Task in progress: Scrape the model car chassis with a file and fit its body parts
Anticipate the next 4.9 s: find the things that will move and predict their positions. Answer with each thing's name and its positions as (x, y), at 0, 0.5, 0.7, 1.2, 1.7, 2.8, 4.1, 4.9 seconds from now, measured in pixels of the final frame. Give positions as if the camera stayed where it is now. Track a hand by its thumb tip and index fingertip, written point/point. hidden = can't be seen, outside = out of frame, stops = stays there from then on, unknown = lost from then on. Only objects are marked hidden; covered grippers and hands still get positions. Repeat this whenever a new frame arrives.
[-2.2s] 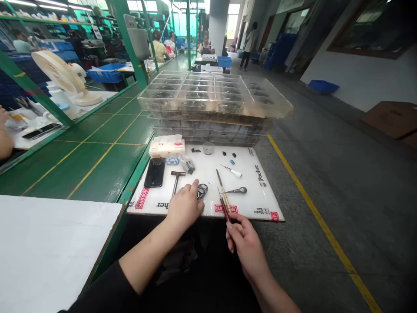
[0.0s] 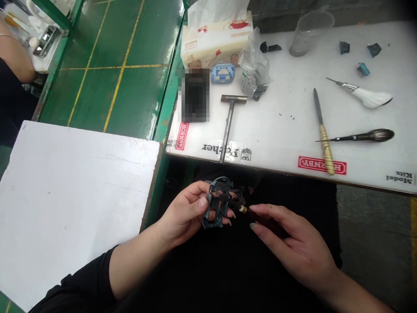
dark gray model car chassis: (218, 203) (220, 202) (221, 203) (223, 202) (224, 205) (226, 205) stops
left hand: (211, 200)/(215, 196) (215, 199)/(217, 194) (216, 199)/(217, 196) (218, 200)/(220, 197) (221, 202)/(228, 189) (222, 204)/(230, 192) stops

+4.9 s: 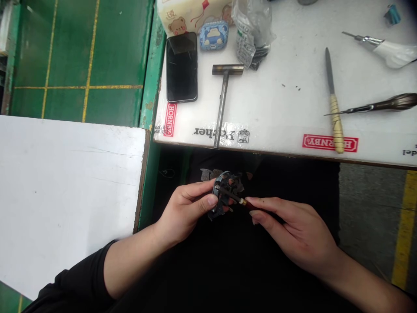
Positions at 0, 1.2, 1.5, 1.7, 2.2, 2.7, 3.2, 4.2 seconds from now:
dark gray model car chassis: (222, 196) (223, 202) (222, 204) (221, 207) (224, 204) (226, 201) stops
left hand: (219, 196)/(227, 182) (221, 200)/(232, 188) (220, 200)/(234, 194) (220, 201)/(234, 196) (222, 203)/(233, 194) (224, 203)/(232, 188) (220, 202)/(222, 183) (220, 198)/(230, 181)

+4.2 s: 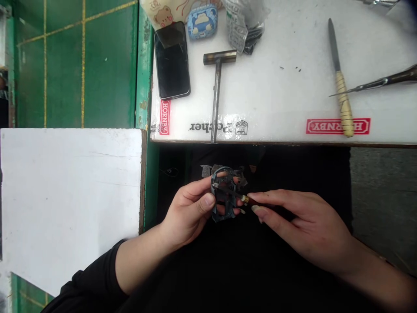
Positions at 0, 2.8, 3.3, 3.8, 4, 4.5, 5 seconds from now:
dark gray model car chassis: (223, 195) (238, 212) (237, 216) stops
red-handled file: (250, 201) (271, 217) (268, 217) (268, 218) (269, 220) (267, 222) (266, 223)
left hand: (218, 194)/(228, 175) (232, 207)/(243, 193) (232, 211)/(246, 199) (232, 213)/(248, 200) (233, 213)/(248, 203) (236, 214)/(253, 208) (236, 215)/(253, 205)
right hand: (256, 205)/(246, 199) (285, 222)/(269, 212) (281, 222)/(265, 212) (281, 224)/(265, 211) (281, 225)/(264, 213) (281, 229)/(265, 217) (280, 229)/(262, 216)

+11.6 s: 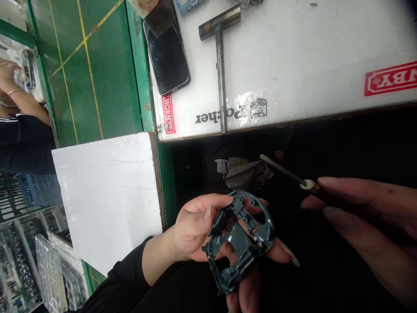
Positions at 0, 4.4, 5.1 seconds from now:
dark gray model car chassis: (238, 241) (251, 205) (240, 213)
red-handled file: hidden (271, 201) (287, 222)
left hand: (208, 206)/(245, 208) (263, 245)/(241, 192) (257, 272)/(232, 196)

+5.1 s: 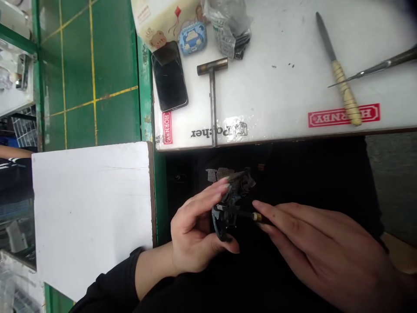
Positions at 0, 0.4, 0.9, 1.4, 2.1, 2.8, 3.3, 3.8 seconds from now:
left hand: (239, 260)/(220, 196) (243, 253)/(220, 195) (243, 244)/(219, 197) (246, 251)/(224, 196) (247, 249)/(228, 199) (245, 257)/(228, 200) (245, 250)/(230, 202) (247, 248)/(231, 200)
right hand: (272, 221)/(255, 205) (274, 219)/(258, 204) (274, 220)/(251, 205) (276, 227)/(253, 209) (275, 237)/(255, 226) (276, 244)/(255, 228) (280, 243)/(261, 226) (277, 253)/(261, 226)

